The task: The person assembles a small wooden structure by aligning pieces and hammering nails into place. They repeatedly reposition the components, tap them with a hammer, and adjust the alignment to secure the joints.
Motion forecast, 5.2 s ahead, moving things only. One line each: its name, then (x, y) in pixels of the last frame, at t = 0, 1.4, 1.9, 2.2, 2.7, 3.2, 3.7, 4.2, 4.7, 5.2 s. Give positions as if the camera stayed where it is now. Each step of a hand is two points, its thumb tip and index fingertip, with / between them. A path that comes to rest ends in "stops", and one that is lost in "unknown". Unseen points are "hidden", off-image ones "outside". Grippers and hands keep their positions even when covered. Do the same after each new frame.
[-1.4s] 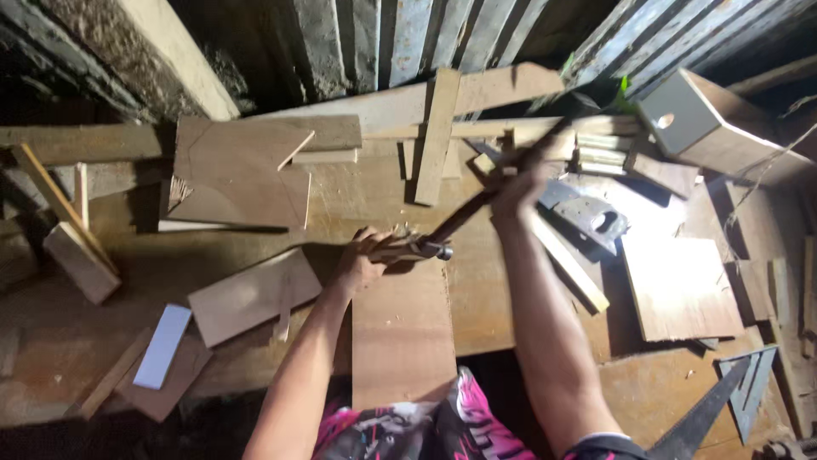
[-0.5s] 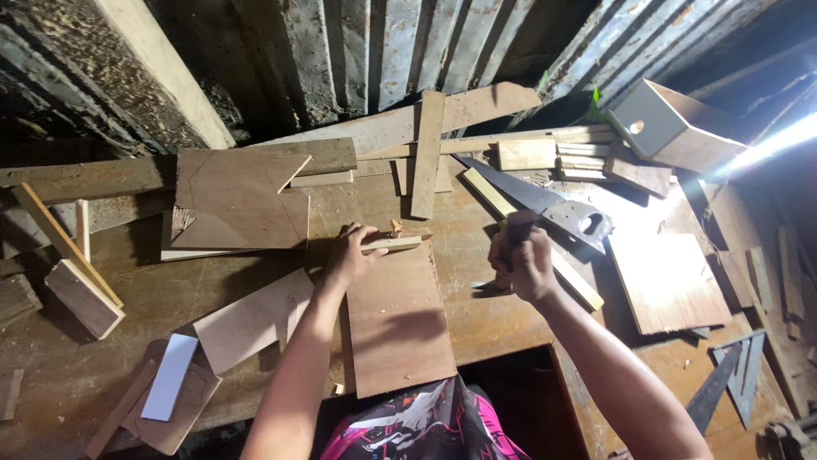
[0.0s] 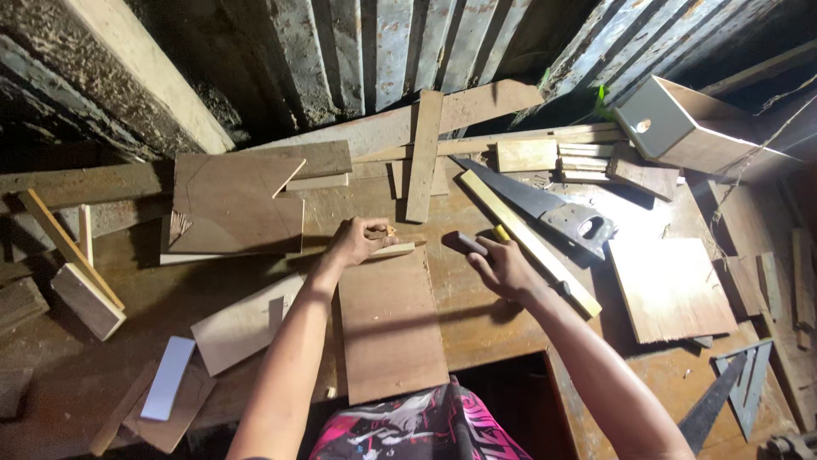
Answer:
claw hammer: (500, 266) (503, 247) (503, 247) (503, 247) (503, 247) (503, 247) (503, 247) (479, 241) (433, 251) (360, 308)
dark flat wooden block: (393, 239) (381, 257) (415, 288) (429, 302) (430, 291) (431, 288) (408, 304) (396, 293) (400, 299) hidden
small orange wood scrap: (380, 233) (389, 225) (426, 272) (441, 288) (428, 268) (426, 290) (423, 320) (393, 294) (393, 306) hidden
left hand: (394, 243)/(388, 230) (344, 238)/(349, 237) (383, 297)/(387, 289) (409, 317)/(404, 297) (406, 295)/(412, 304) (389, 294)/(378, 281) (393, 336)/(378, 299) (388, 321)/(377, 316) (385, 321)/(380, 308) (384, 314)/(374, 299)
right hand: (466, 260)/(469, 252) (425, 272)/(410, 303) (422, 326)/(407, 327) (437, 346)/(425, 333) (448, 328)/(429, 314) (446, 324)/(435, 320) (466, 271)/(455, 271) (454, 236)/(467, 229) (407, 257)/(413, 241) (308, 354)/(317, 325)

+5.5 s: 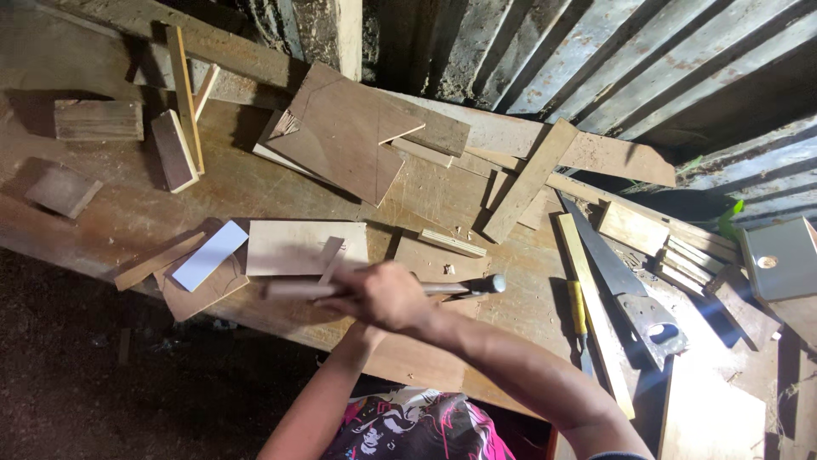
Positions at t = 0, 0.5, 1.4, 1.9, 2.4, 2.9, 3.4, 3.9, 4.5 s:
claw hammer: (402, 289) (444, 235) (552, 265) (455, 251) (421, 267) (443, 236) (510, 223) (416, 271) (424, 251)
dark flat wooden block: hidden hidden (439, 282) hidden hidden hidden (431, 256) hidden hidden
left hand: (414, 299)/(407, 283) (429, 282)/(416, 268) (419, 285)/(407, 265) (427, 281)/(412, 259) (418, 269)/(411, 252) (425, 282)/(418, 267) (415, 272)/(414, 262) (416, 263)/(403, 252) (435, 263)/(429, 249)
right hand: (329, 308)/(347, 289) (424, 254)/(423, 246) (584, 247)/(552, 253) (402, 247)/(411, 230) (404, 232)/(412, 232) (437, 242)/(420, 236) (556, 220)/(518, 218) (399, 263)/(405, 248) (368, 278)/(385, 255)

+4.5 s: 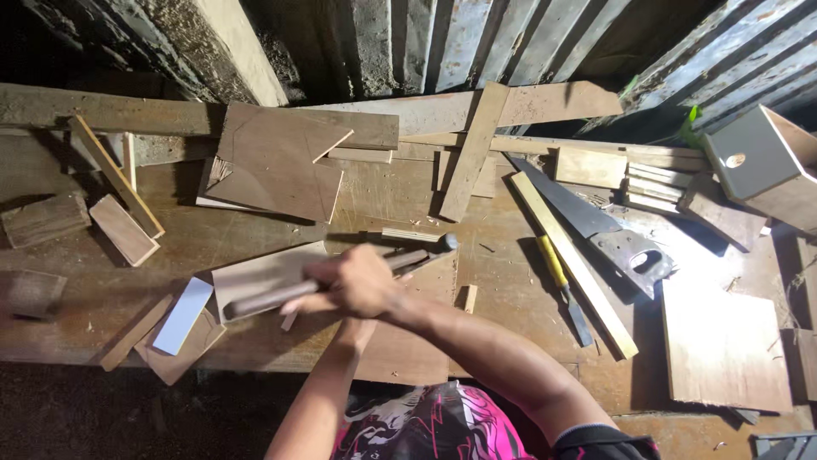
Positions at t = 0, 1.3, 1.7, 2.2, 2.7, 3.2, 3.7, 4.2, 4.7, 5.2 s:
claw hammer: (355, 273) (459, 216) (378, 304) (503, 222) (541, 309) (553, 372) (604, 341) (654, 345) (663, 310) (660, 303)
dark flat wooden block: hidden (421, 268) (419, 270) (416, 272) (439, 278) (437, 268) (369, 186) (359, 188) stops
long pale yellow wood strip: (573, 264) (573, 264) (573, 264) (573, 264) (573, 264) (573, 264) (573, 264) (573, 264) (573, 264) (550, 253)
left hand: (394, 275)/(386, 263) (408, 288)/(398, 276) (398, 293)/(386, 298) (425, 287)/(405, 272) (427, 300)/(415, 274) (437, 292)/(428, 297) (377, 212)/(351, 187) (401, 244)/(407, 226) (398, 260)/(403, 244) (389, 247)/(383, 233)
right hand: (305, 316)/(323, 288) (462, 197)/(443, 228) (381, 283)/(387, 275) (537, 216)/(498, 225) (577, 328)/(528, 322) (570, 409)/(543, 380) (520, 357)/(547, 336) (588, 360)/(604, 334) (605, 294)/(619, 299) (582, 306)/(587, 300)

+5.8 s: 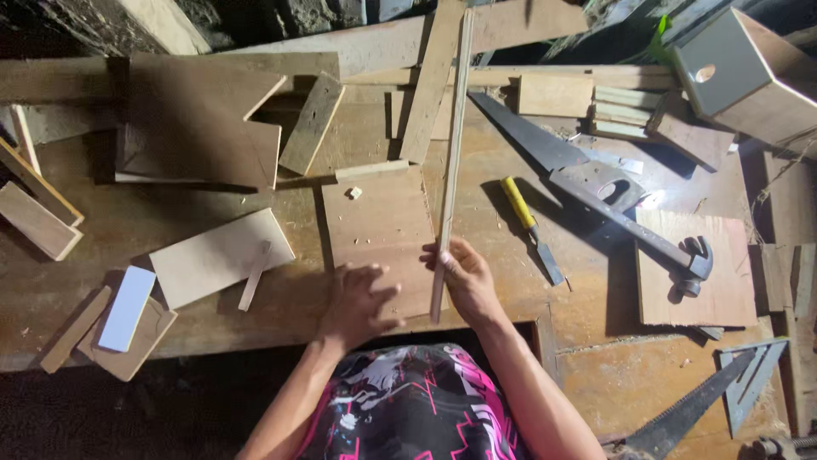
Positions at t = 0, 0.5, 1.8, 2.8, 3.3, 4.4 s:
long pale yellow wood strip: (452, 166) (384, 213) (369, 198) (364, 209) (361, 211) (363, 217)
left hand: (400, 319)/(394, 287) (384, 322)/(390, 299) (389, 325)/(387, 303) (394, 333)/(387, 295) (386, 324)/(385, 293) (385, 323)/(383, 285)
right hand: (442, 256)/(435, 244) (394, 274)/(412, 264) (378, 254)/(399, 247) (380, 267)/(403, 258) (383, 258)/(405, 255) (381, 251)/(400, 248)

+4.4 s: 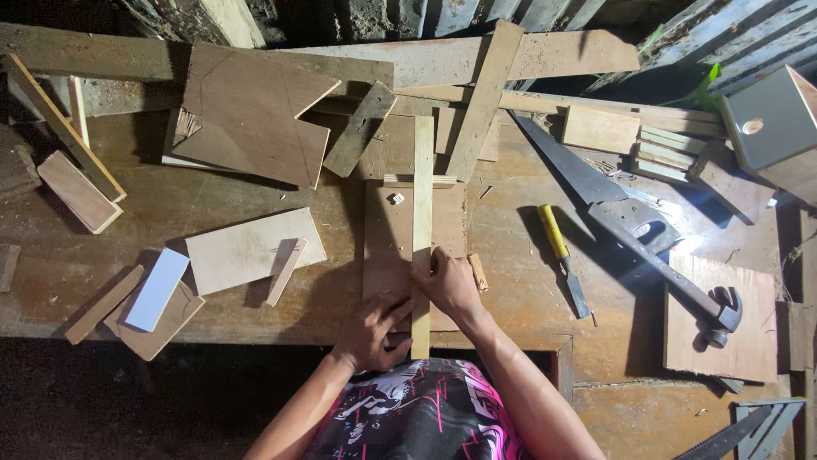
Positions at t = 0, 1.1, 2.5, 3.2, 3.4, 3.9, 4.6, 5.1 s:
long pale yellow wood strip: (423, 236) (427, 224) (423, 215) (421, 216) (424, 215) (419, 214) (415, 245) (386, 265)
left hand: (410, 339)/(413, 301) (410, 340)/(412, 297) (417, 344)/(419, 310) (419, 343)/(416, 299) (414, 336)/(414, 293) (431, 267)/(405, 250) (415, 276)/(404, 254) (375, 299)/(372, 266)
right hand: (413, 266)/(431, 265) (417, 254)/(436, 255) (411, 244)/(433, 244) (426, 232)/(445, 250) (463, 218)/(470, 235) (486, 184)/(493, 188) (513, 240)/(512, 249) (506, 252)/(505, 253)

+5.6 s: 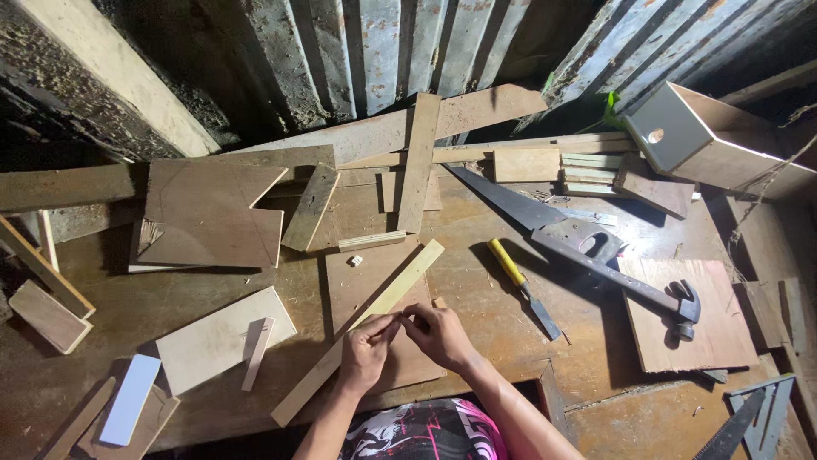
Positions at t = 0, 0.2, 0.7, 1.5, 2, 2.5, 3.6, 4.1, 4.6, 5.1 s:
claw hammer: (623, 280) (623, 280) (623, 280) (615, 315) (522, 339) (465, 326) (425, 351) (428, 348) (435, 346) (475, 368)
small nail: (400, 316) (401, 324) hidden hidden hidden (377, 288) hidden hidden (388, 290) (385, 289)
left hand: (398, 326)/(401, 313) (397, 328)/(402, 320) (384, 283)/(383, 280) (379, 299)/(376, 296) (381, 307)/(377, 303) (379, 293)/(380, 288) (381, 297)/(384, 290) (381, 297)/(385, 291) (383, 295)/(384, 290) (371, 318)/(368, 297)
right hand: (405, 324)/(406, 317) (407, 328)/(405, 321) (542, 268)/(529, 269) (604, 292)/(596, 297) (521, 326)/(515, 329) (458, 316)/(457, 331) (419, 350)/(433, 346) (423, 349)/(437, 339) (428, 343)/(443, 334) (467, 369)/(485, 368)

